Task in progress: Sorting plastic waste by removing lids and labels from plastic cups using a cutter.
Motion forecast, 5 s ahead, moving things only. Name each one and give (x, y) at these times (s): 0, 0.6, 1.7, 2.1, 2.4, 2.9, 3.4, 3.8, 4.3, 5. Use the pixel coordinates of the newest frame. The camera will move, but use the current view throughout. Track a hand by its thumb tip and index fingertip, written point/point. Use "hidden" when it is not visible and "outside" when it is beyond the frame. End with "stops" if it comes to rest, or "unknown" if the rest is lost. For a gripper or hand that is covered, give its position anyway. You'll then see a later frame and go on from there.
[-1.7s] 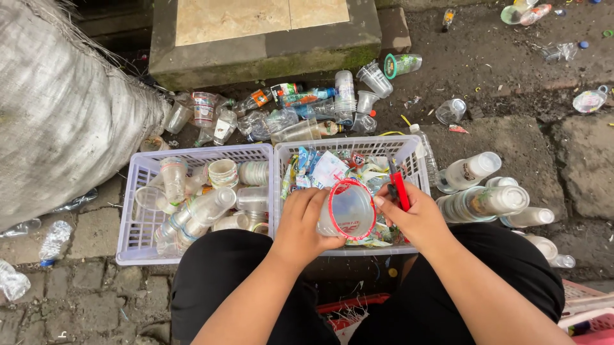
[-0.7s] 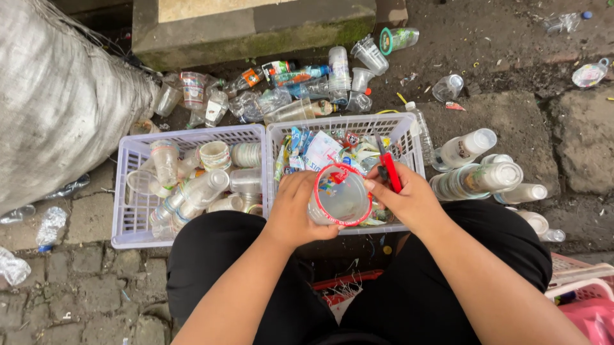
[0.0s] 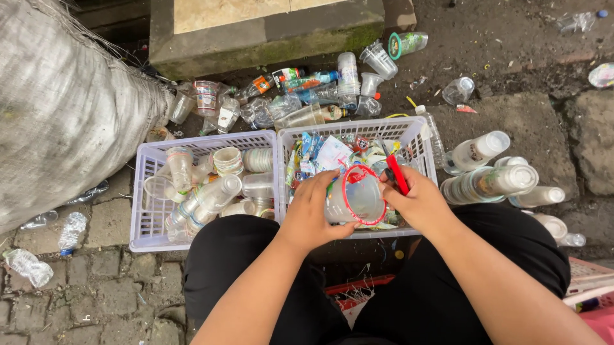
clear plastic cup with red rim: (358, 196) (338, 194) (336, 230) (332, 220) (337, 194) (338, 210) (337, 212) (333, 197) (335, 187) (344, 182)
red box cutter: (396, 172) (402, 201) (386, 209) (403, 189) (380, 190) (388, 195) (388, 200) (383, 215) (380, 222) (390, 191)
left hand: (358, 223)/(338, 173) (342, 207)/(332, 168) (329, 260)/(342, 213) (328, 251)/(335, 201) (333, 218)/(331, 170) (332, 241)/(345, 184) (330, 232)/(350, 188) (340, 193)/(341, 174) (336, 183)/(332, 162) (340, 179)/(333, 157)
right hand: (383, 190)/(381, 181) (396, 212)/(398, 197) (384, 213)/(394, 196) (399, 200)/(402, 183) (378, 199)/(383, 194) (391, 205)/(386, 185) (386, 204)/(401, 209) (379, 207)/(387, 232) (380, 212)/(383, 240) (389, 202)/(395, 178)

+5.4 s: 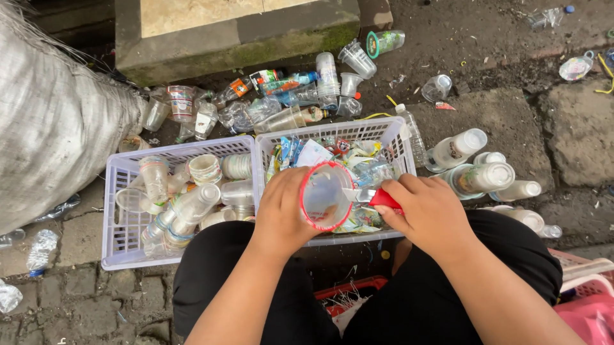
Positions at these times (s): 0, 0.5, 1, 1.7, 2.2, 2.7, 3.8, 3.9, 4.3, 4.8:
clear plastic cup with red rim: (325, 196) (327, 218) (328, 226) (329, 214) (303, 187) (282, 164) (319, 230) (318, 233) (316, 236) (324, 240)
red box cutter: (382, 198) (396, 209) (381, 215) (353, 190) (345, 179) (339, 168) (378, 206) (378, 216) (380, 223) (395, 200)
left hand: (334, 205)/(314, 173) (334, 251)/(327, 190) (332, 261)/(337, 211) (358, 239)/(387, 209) unknown
right hand: (381, 208)/(385, 186) (387, 218)/(390, 200) (374, 226)/(383, 207) (345, 196)/(350, 184) unknown

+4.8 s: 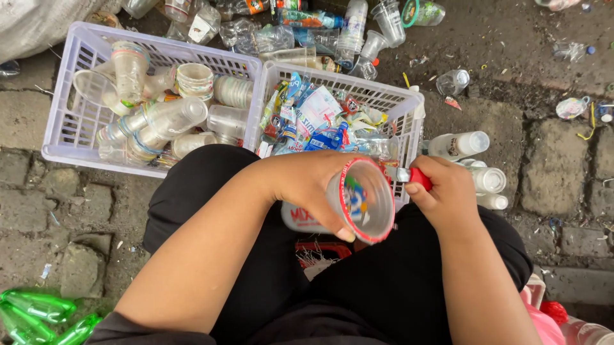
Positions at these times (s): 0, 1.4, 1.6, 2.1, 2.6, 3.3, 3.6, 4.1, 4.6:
clear plastic cup with red rim: (357, 201) (341, 128) (339, 129) (345, 139) (345, 181) (328, 216) (324, 158) (331, 123) (351, 164)
red box cutter: (416, 178) (379, 161) (371, 190) (384, 158) (387, 161) (392, 179) (384, 190) (357, 195) (386, 179)
left hand: (352, 244)/(382, 193) (354, 126)/(337, 98) (353, 132)/(335, 101) (360, 152)/(347, 109) (348, 217)/(357, 161) (318, 260)/(350, 200) (331, 197)/(325, 125) (353, 149)/(308, 98) (380, 186)/(351, 131)
right hand: (406, 188)/(412, 177) (377, 175)/(392, 159) (370, 200)/(379, 180) (383, 170)/(397, 152) (385, 173)/(398, 153) (385, 193)/(388, 172) (381, 203)/(376, 183) (355, 207)/(353, 187) (381, 188)/(390, 167)

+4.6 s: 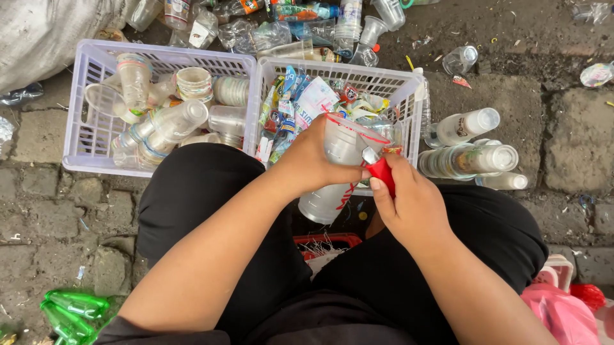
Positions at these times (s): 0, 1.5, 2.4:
clear plastic cup with red rim: (342, 158) (343, 140) (341, 145)
left hand: (370, 179)/(341, 124) (358, 166)/(315, 120) (352, 169)/(318, 134)

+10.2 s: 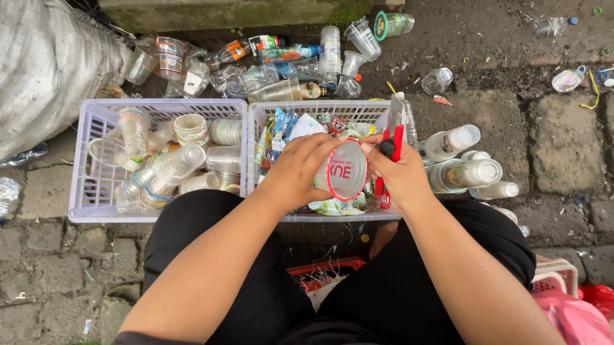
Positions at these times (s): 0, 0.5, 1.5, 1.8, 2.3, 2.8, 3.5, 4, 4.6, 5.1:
clear plastic cup with red rim: (342, 171) (342, 164) (313, 200) (310, 203) (329, 215) (328, 220) (323, 210) (309, 199) (312, 179) (312, 178)
red box cutter: (394, 142) (416, 136) (334, 162) (331, 176) (343, 189) (338, 186) (340, 187) (342, 186) (322, 181) (323, 184)
left hand: (337, 191)/(345, 136) (340, 189)/(338, 129) (299, 178)/(302, 176) (292, 184)/(279, 181) (319, 198)/(310, 201) (318, 197)/(313, 203) (319, 195)/(322, 194) (303, 183)/(300, 184) (300, 167)/(298, 167) (299, 163)/(297, 166)
right hand: (360, 146)/(361, 141) (388, 135)/(384, 144) (326, 180)/(336, 178) (325, 192)/(322, 185) (334, 199)/(336, 184) (326, 196)/(333, 184) (327, 193)/(332, 185) (334, 188)/(336, 179) (331, 196)/(321, 172) (333, 195)/(322, 171)

